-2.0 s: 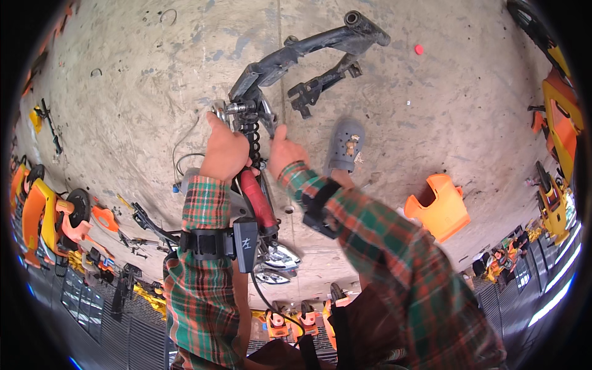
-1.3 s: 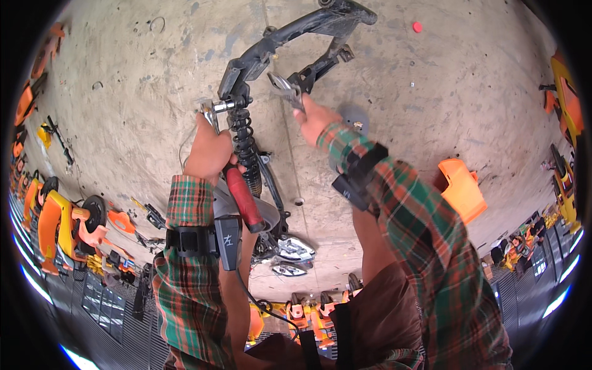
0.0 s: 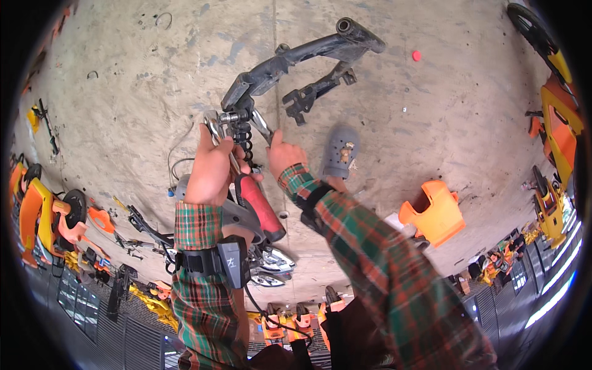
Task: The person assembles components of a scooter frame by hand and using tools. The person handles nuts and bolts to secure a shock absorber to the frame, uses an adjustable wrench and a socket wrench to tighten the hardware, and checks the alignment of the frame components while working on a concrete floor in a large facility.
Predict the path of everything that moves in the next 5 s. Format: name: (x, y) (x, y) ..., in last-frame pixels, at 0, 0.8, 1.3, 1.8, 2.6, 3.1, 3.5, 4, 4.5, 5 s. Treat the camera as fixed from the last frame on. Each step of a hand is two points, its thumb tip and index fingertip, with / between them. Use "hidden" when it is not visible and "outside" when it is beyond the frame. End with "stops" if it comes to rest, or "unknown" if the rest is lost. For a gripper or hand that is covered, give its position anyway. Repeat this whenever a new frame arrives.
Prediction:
red-handled ratchet socket wrench: (241, 177) (221, 187) (203, 221) (273, 330) outside (296, 361) (266, 367) (201, 341) (148, 304) (153, 321)
adjustable wrench: (265, 130) (307, 141) (460, 163) (497, 207) (434, 241) outside (258, 355) (321, 295) (316, 329) (268, 324)
left hand: (230, 140)/(211, 127) (224, 144)/(212, 125) (176, 191)/(173, 186) (238, 317)/(247, 326) outside (291, 361)/(291, 359) (256, 366)/(258, 364) (197, 344)/(201, 344) (152, 307)/(153, 306) (154, 318)/(156, 317)
right hand: (272, 149)/(279, 139) (300, 142)/(304, 144) (450, 168)/(450, 164) (488, 222)/(491, 215) (435, 249)/(444, 241) outside (260, 360)/(253, 352) (323, 303)/(330, 291) (311, 333)/(317, 333) (263, 328)/(271, 330)

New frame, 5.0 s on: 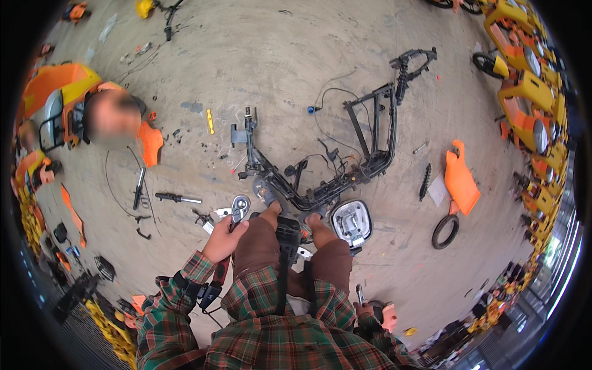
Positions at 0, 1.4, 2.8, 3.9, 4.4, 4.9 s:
red-handled ratchet socket wrench: (229, 240) (267, 206) hidden hidden hidden hidden
adjustable wrench: (360, 296) (311, 261) hidden hidden hidden hidden
black tubular scooter frame: (344, 181) (344, 181) (344, 171) (340, 152) (318, 132) (321, 128)
black U-shaped swingarm: (416, 61) (416, 61) (416, 61) (418, 87) stops
black coil-spring shock absorber: (401, 85) (401, 85) (401, 85) (406, 76) (406, 71) (409, 69)
left hand: (246, 223)/(241, 231) (280, 194)/(284, 189) (282, 168)/(280, 177) (250, 124)/(254, 133) (239, 85)/(234, 84) (234, 96)/(228, 94)
right hand: (354, 303)/(359, 309) (305, 262)/(306, 266) (327, 273)/(330, 274) (274, 158)/(291, 171) (317, 166)/(314, 161) (365, 143)/(366, 140)

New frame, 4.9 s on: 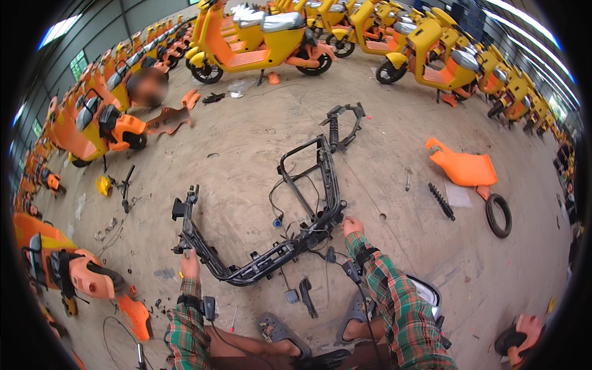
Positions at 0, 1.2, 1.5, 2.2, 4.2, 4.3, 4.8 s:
black tubular scooter frame: (301, 242) (288, 262) (288, 266) (287, 272) (302, 288) (322, 275) (306, 262)
black U-shaped swingarm: (346, 122) (334, 105) (351, 98) (390, 163) (421, 244) stops
black coil-spring shock absorber: (334, 129) (346, 131) (371, 127) (391, 179) (393, 222) stops
left hand: (192, 248)/(188, 250) (185, 278)/(191, 281) (199, 308)/(200, 310) (222, 337)/(226, 338) (266, 292)/(259, 273) (289, 289)/(282, 270) (328, 230)/(310, 218)
right hand: (347, 218)/(346, 216) (355, 212)/(356, 211) (364, 225)/(367, 222) (316, 195)/(332, 190) (302, 259)/(299, 253) (342, 228)/(335, 232) (347, 229)/(341, 233)

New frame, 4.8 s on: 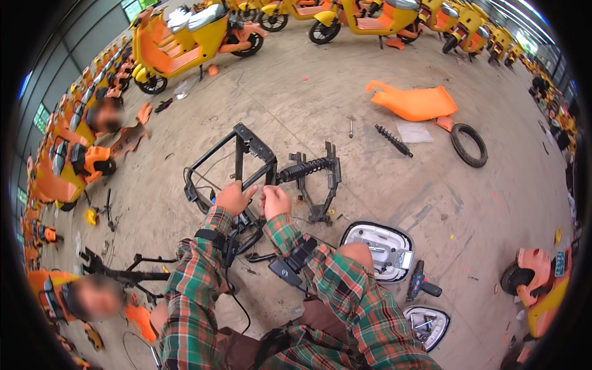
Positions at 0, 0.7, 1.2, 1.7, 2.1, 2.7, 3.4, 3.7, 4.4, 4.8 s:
black tubular scooter frame: (236, 222) (204, 242) (197, 251) (210, 232) (214, 235) (225, 225) (218, 218) (221, 222) (221, 230) (210, 217)
black U-shaped swingarm: (324, 185) (303, 181) (243, 178) (255, 171) (312, 179) (341, 187) (335, 186) (361, 171) (358, 118) (352, 120)
black coil-spring shock absorber: (304, 169) hidden hidden hidden (310, 174) (318, 179) (319, 182) (335, 185) (322, 166) (317, 169)
left hand: (255, 190)/(240, 183) (270, 225)/(257, 225) (269, 210)/(256, 219) (278, 189)/(268, 198) (276, 210)/(260, 216) (296, 233)/(279, 237) (262, 217)/(246, 223) (271, 225)/(254, 231) (271, 223)/(253, 227) (275, 201)/(265, 192)
right hand: (272, 186)/(268, 191) (297, 167)/(291, 168) (284, 155)/(280, 147) (294, 144)/(292, 140) (289, 161)/(288, 155) (356, 175)/(359, 185) (340, 179)/(345, 179) (367, 177)/(371, 167) (380, 143)/(374, 116) (380, 147)/(367, 113)

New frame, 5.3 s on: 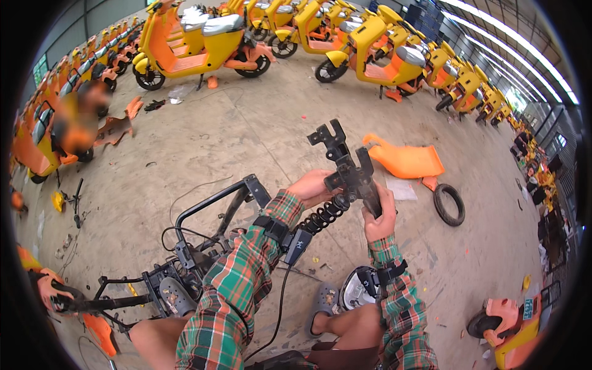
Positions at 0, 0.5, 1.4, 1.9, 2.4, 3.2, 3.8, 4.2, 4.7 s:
black tubular scooter frame: (196, 264) (196, 264) (196, 264) (196, 264) (196, 264) (207, 260) (201, 251) stops
black U-shaped swingarm: (356, 176) (357, 191) (346, 179) (343, 175) (333, 173) (357, 207) (331, 223) (324, 229) (324, 229)
black coil-spring shock absorber: (323, 216) (334, 215) (333, 217) (331, 214) (321, 218) (323, 216) (300, 216) stops
left hand: (342, 177)/(345, 182) (344, 193)/(346, 190) (342, 184)/(348, 178) (331, 186)/(339, 177) (320, 182)/(324, 179) (257, 281)/(241, 284) (222, 275)/(215, 273) (224, 278)/(222, 275) (249, 277)/(238, 267)
right hand: (369, 209)/(375, 181) (369, 221)/(377, 194) (357, 215)/(370, 189) (354, 214)/(367, 190) (353, 213)/(365, 189) (360, 214)/(369, 198) (349, 236)/(349, 220) (436, 298)/(433, 297) (462, 266)/(454, 274)

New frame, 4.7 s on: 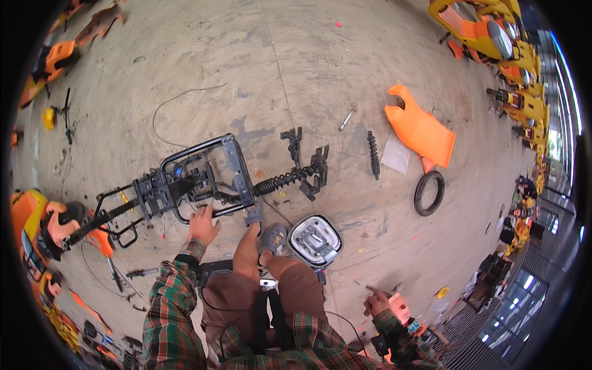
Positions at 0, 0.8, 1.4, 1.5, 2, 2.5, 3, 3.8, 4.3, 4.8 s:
black tubular scooter frame: (185, 185) (190, 197) stops
left hand: (219, 224)/(211, 212) (321, 188)/(321, 193) (333, 183)/(334, 184) (332, 183)/(333, 183) (329, 183)/(332, 183) (329, 182)/(334, 184) stops
right hand: (370, 295)/(364, 292) (335, 143)/(334, 143) (318, 182)/(330, 173) (317, 183)/(331, 174) (317, 179)/(327, 175) stops

